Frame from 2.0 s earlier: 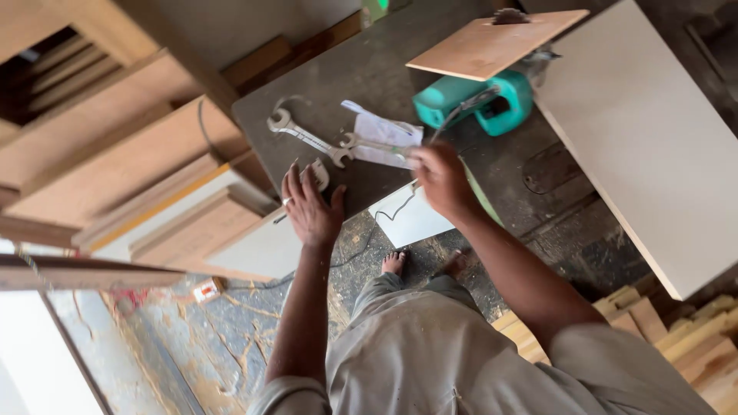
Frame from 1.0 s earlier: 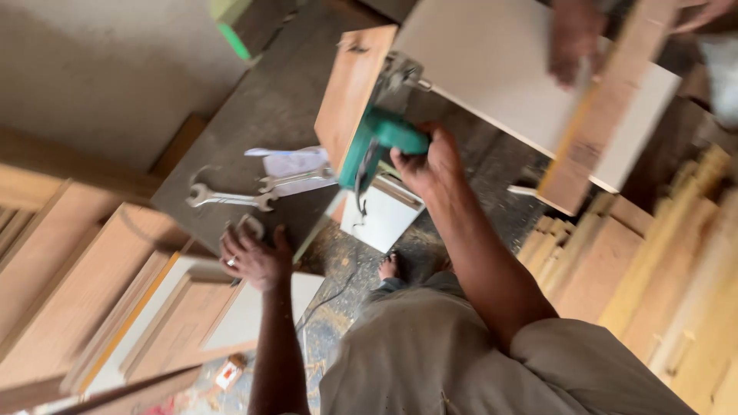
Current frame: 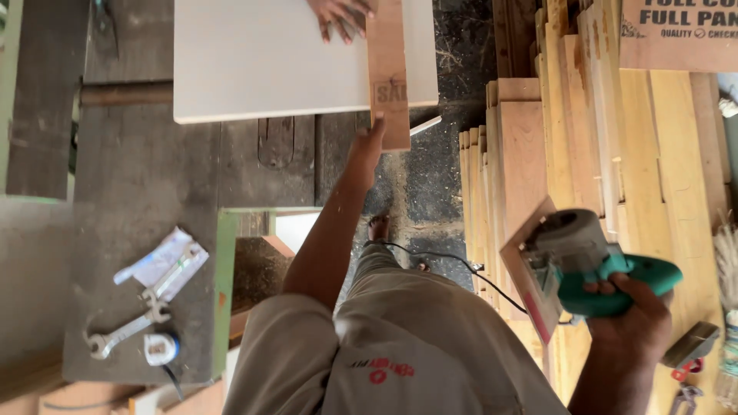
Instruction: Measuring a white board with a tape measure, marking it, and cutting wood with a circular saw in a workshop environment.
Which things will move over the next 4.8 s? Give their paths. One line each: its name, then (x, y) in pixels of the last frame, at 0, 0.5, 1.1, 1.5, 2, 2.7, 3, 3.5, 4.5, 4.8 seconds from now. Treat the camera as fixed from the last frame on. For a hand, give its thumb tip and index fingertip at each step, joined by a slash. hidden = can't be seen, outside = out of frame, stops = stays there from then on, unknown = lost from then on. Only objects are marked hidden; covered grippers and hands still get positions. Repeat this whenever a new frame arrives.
teal circular saw with plywood base: (582, 267) (552, 249) (542, 235) (538, 227) (520, 205) (483, 143) (471, 126) (466, 90) outside (414, 7)
long plywood strip: (389, 63) (388, 47) (350, 16) outside outside stops
white laminated board: (300, 55) (300, 55) (263, 14) outside outside stops
left hand: (385, 121)/(379, 138) (394, 99)/(389, 99) (357, 56)/(353, 67) (351, 36)/(347, 46) (298, 55)/(275, 34) (286, 56)/(257, 28) (337, 46)/(314, 12) (343, 49)/(332, 18) stops
right hand: (620, 282)/(634, 265) (590, 263)/(595, 256) (583, 249)/(591, 245) (576, 245)/(584, 241) (554, 221)/(562, 212) (517, 165)/(528, 154) (505, 143)/(514, 133) (506, 91)/(503, 96) (444, 46)/(466, 17) (426, 62)/(443, 37)

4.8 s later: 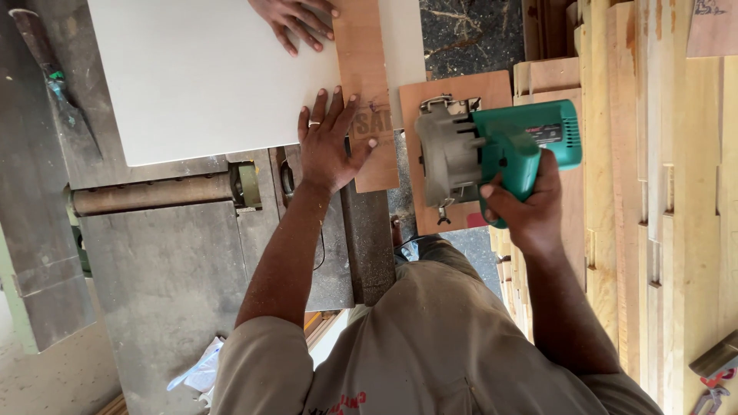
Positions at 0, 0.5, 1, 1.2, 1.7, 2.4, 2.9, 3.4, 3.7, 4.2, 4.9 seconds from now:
teal circular saw with plywood base: (484, 150) (467, 157) (469, 158) (468, 158) (468, 160) (486, 169) (467, 165) (466, 159) (465, 149) (463, 127) (462, 93)
right hand: (491, 189)/(514, 159) (467, 202)/(491, 166) (466, 191)/(477, 168) (466, 192)/(475, 172) (467, 196)/(476, 175) (491, 207)/(502, 179) (467, 203)/(477, 182) (466, 197)/(476, 181) (465, 184)/(475, 169) (464, 157)/(473, 142) (459, 115)/(470, 102)

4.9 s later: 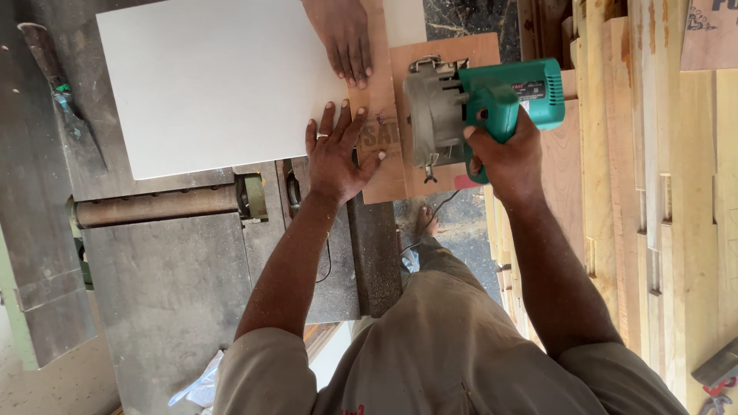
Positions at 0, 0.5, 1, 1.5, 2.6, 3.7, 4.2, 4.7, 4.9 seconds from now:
teal circular saw with plywood base: (473, 110) (473, 79) (470, 51) (466, 16) outside (616, 250) (612, 302) (453, 268) (334, 262)
long plywood strip: (376, 95) (376, 95) (376, 95) (376, 95) (376, 95) (353, 85) (258, 305) outside outside
left hand: (381, 152)/(362, 110) (381, 152)/(362, 108) (380, 150)/(361, 108) (382, 151)/(361, 106) (381, 152)/(357, 108) (390, 173)/(344, 137) (311, 325)/(275, 300) (239, 373)/(177, 383) outside
right hand: (470, 131)/(481, 118) (468, 93)/(478, 83) (462, 57)/(473, 47) (458, 14)/(469, 4) outside (654, 267)/(677, 260) (661, 356)/(672, 354) (530, 347)/(538, 362) (372, 361)/(384, 363)

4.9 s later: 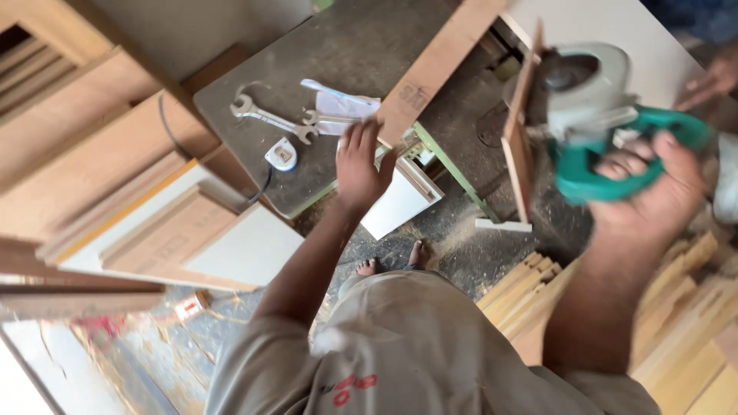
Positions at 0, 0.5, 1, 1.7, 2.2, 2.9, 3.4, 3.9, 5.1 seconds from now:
teal circular saw with plywood base: (594, 127) (405, 41) (365, 47) (375, 38) (362, 49) (362, 49) (362, 49) hidden hidden
long plywood strip: (438, 63) outside outside outside outside outside outside hidden hidden
white laminated board: (617, 40) (617, 40) (617, 40) (617, 40) (617, 40) (641, 71) (411, 173) (185, 274) outside
left hand: (394, 149)/(377, 121) (354, 277)/(348, 273) (338, 326)/(327, 325) (325, 300)/(315, 297) (331, 315)/(320, 313) (405, 319)/(391, 315) (367, 367)/(356, 365) outside outside
right hand: (665, 147)/(659, 160) (478, 8)/(476, 27) (419, 39)/(417, 41) (433, 21)/(424, 25) (599, 84)/(606, 95) outside/(731, 118) unknown

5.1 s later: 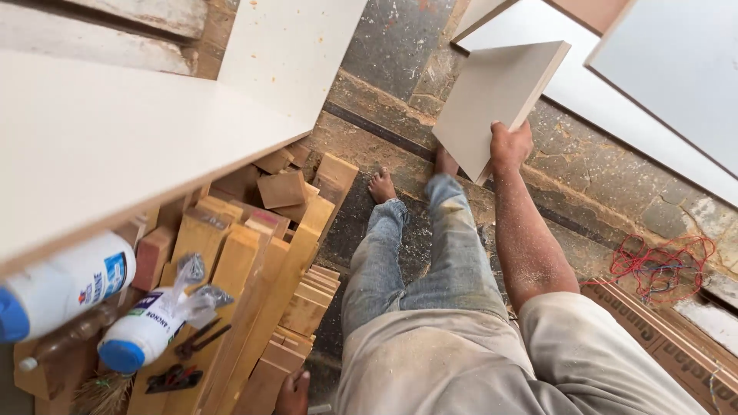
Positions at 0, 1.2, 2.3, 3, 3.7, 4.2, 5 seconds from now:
white laminated board: (498, 106) (482, 77) (454, 79) (479, 57) stops
left hand: (307, 370)/(301, 367) (326, 361)/(323, 364) (333, 349)/(326, 351) (343, 293)/(338, 290) (435, 257)/(425, 244) (485, 396)/(481, 376) outside/(457, 409)
right hand: (496, 124)/(512, 118) (480, 90)/(497, 82) (482, 97)/(490, 79) (515, 228)/(513, 203) outside outside outside

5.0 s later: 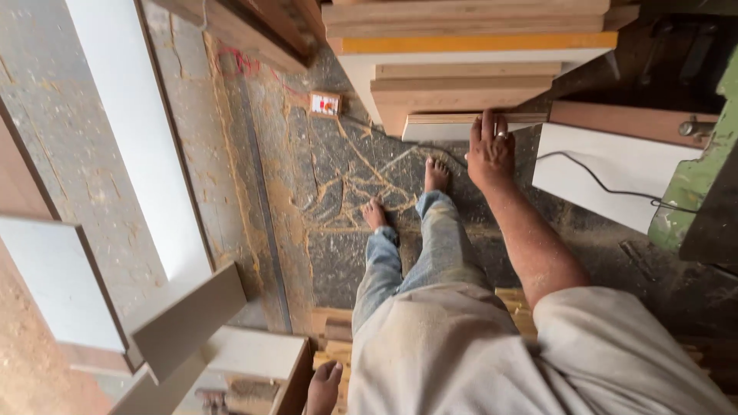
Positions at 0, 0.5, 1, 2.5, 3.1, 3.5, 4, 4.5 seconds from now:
white laminated board: (461, 124) (426, 173) (584, 349) outside outside outside outside outside
left hand: (339, 361)/(338, 360) (319, 324)/(315, 319) (387, 355)/(409, 320) outside outside outside outside outside
right hand: (468, 154)/(479, 118) (453, 215)/(461, 209) outside outside outside outside outside outside

